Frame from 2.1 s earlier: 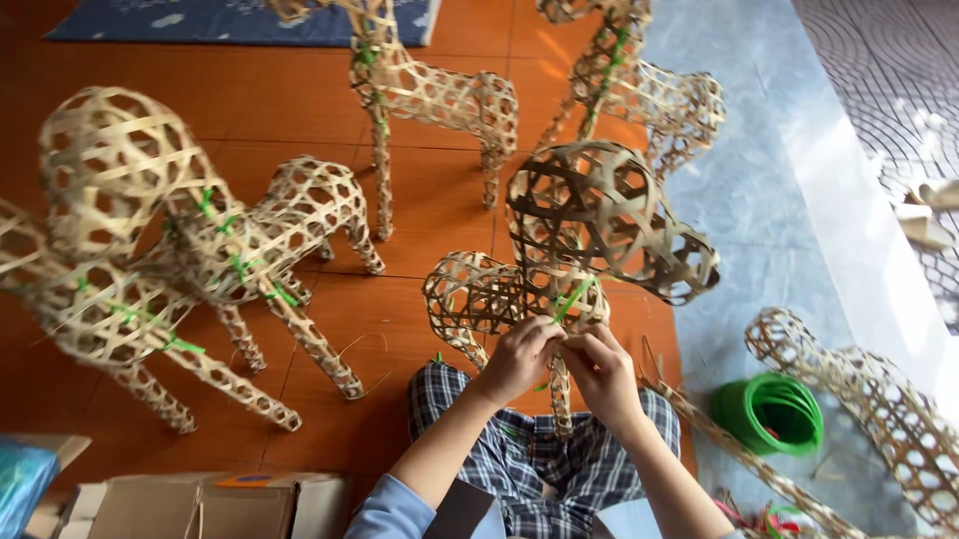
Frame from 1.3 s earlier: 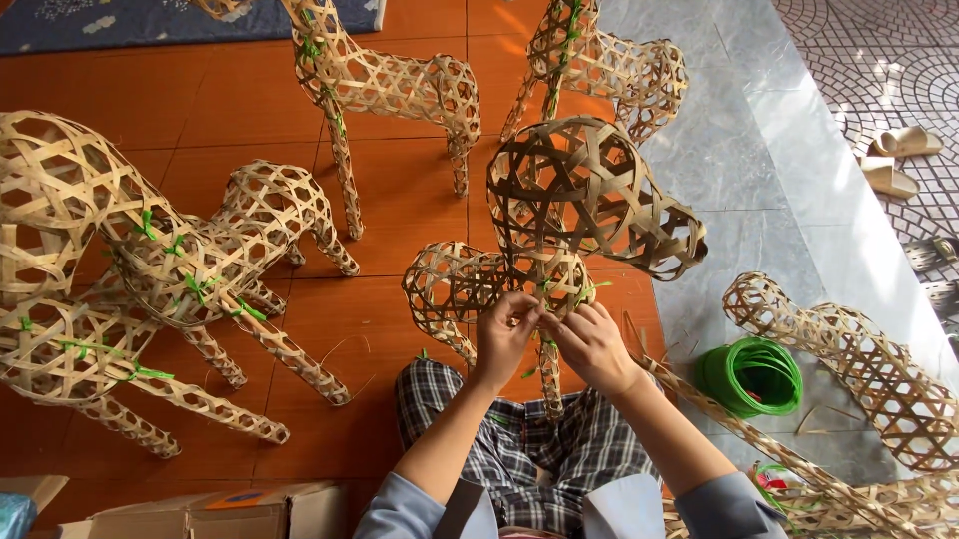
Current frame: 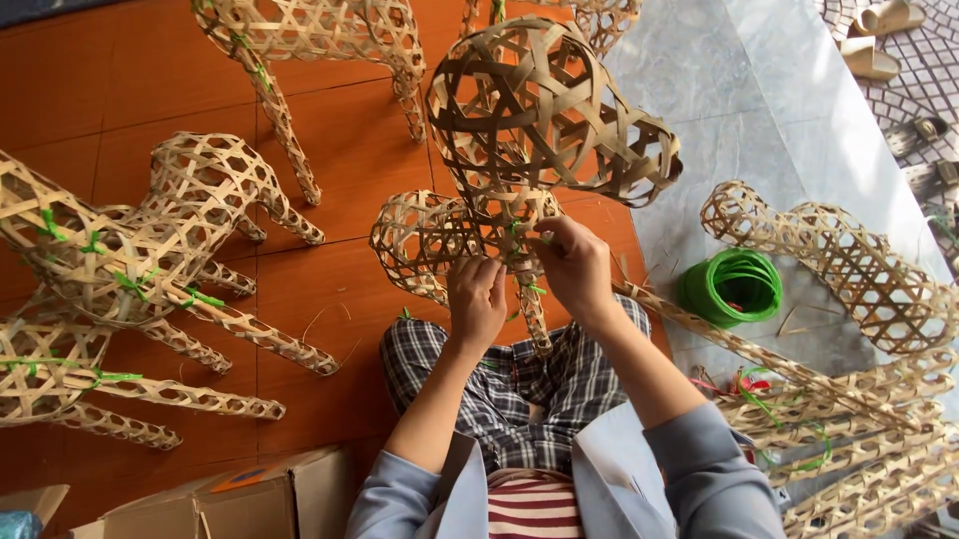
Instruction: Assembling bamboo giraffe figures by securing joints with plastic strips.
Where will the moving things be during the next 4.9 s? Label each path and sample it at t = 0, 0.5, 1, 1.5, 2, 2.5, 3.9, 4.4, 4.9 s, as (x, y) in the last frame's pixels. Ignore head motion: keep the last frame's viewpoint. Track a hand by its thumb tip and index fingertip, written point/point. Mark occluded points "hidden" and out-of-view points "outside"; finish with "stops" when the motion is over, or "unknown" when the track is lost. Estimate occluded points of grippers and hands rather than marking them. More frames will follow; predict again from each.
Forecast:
woven bamboo giraffe figure: (502, 202) (502, 199) (533, 205) (524, 194) (519, 196) (518, 195) (516, 178) (514, 151) (519, 184)
yellow-handled scissors: hidden (717, 433) (696, 444) (700, 414) (556, 300) (660, 355) hidden hidden hidden
green plastic tying strip: (518, 240) (497, 258) (513, 251) (519, 256) (508, 261) (505, 267) (556, 274) (535, 228) (525, 233)
left hand: (504, 266)/(501, 273) (504, 264)/(497, 268) (518, 256)/(509, 259) (517, 267)/(520, 269) (509, 269)/(513, 275) (497, 265)/(506, 278) (519, 266)/(519, 255) (522, 220)/(515, 206) (515, 237)/(523, 242)
right hand: (528, 240)/(534, 229) (509, 344)/(510, 349) (685, 485)/(711, 461) (676, 418)/(686, 404) (550, 321)/(540, 309) (649, 377)/(670, 361) (569, 298)/(565, 299) (554, 216)/(549, 206) (540, 234)/(540, 250)

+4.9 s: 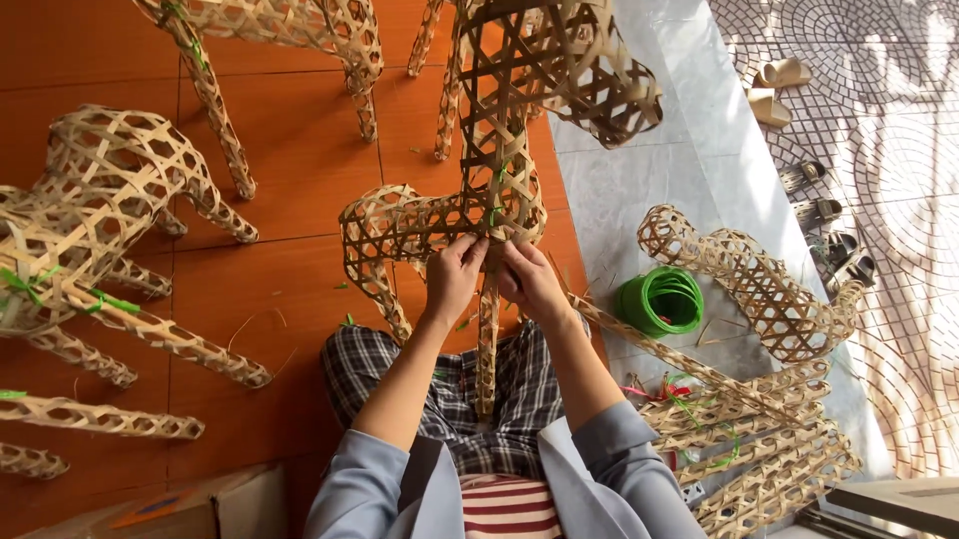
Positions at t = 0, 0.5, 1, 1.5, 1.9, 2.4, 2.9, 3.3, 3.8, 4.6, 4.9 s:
woven bamboo giraffe figure: (491, 187) (491, 199) (494, 197) (488, 199) (490, 201) (492, 198) (489, 202) (485, 204) (479, 205) (487, 208) (492, 207)
green plastic tying strip: (493, 237) (490, 245) (491, 242) (484, 243) (485, 243) (487, 239) (489, 248) (499, 278) (482, 270) (494, 290) (501, 279)
left hand: (484, 240)/(490, 246) (479, 246)/(479, 239) (485, 246)/(492, 248) (477, 246)/(485, 247) (476, 246)/(485, 249) (473, 245)/(484, 252) (491, 265)/(489, 261) (471, 265)/(464, 271) (469, 259)/(471, 268) (499, 264)/(500, 273) (501, 265)/(502, 265)
right hand: (508, 238)/(508, 254) (507, 250)/(511, 266) (505, 254)/(504, 271) (486, 262)/(479, 255) (485, 275)/(481, 269) (480, 264)/(485, 257) (494, 279)/(491, 267) (525, 279)/(517, 263) (506, 282)/(485, 260) (509, 285)/(487, 267) (510, 280)/(511, 275)

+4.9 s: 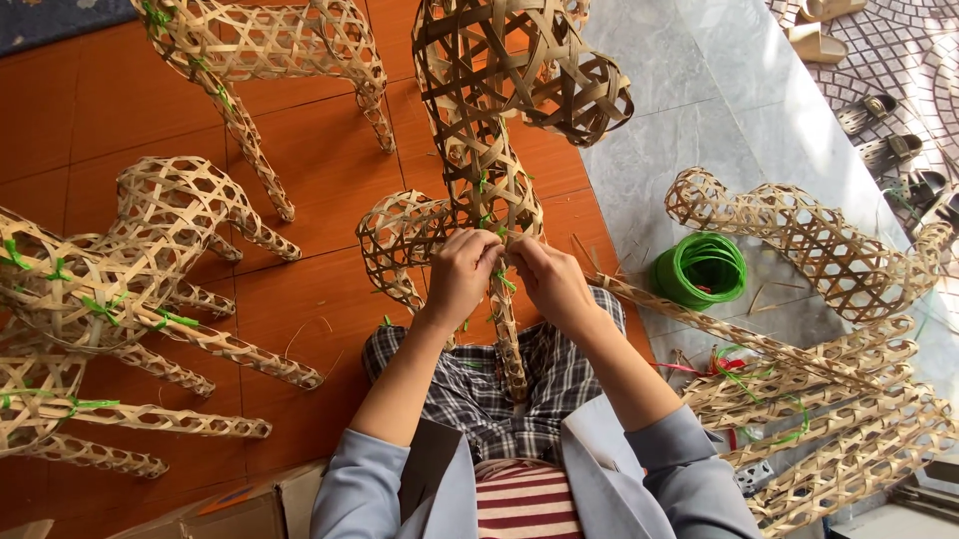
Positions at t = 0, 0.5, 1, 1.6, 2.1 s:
green plastic tying strip: (502, 258) (501, 248) (499, 260) (488, 233) (506, 242)
left hand: (502, 244)/(501, 244) (505, 256)/(503, 255) (503, 250)/(498, 253) (506, 243)/(506, 250) (473, 252)/(485, 272)
right hand: (511, 257)/(510, 253) (495, 258)/(501, 265) (504, 247)/(504, 249) (506, 245)/(486, 231) (525, 235)/(535, 246)

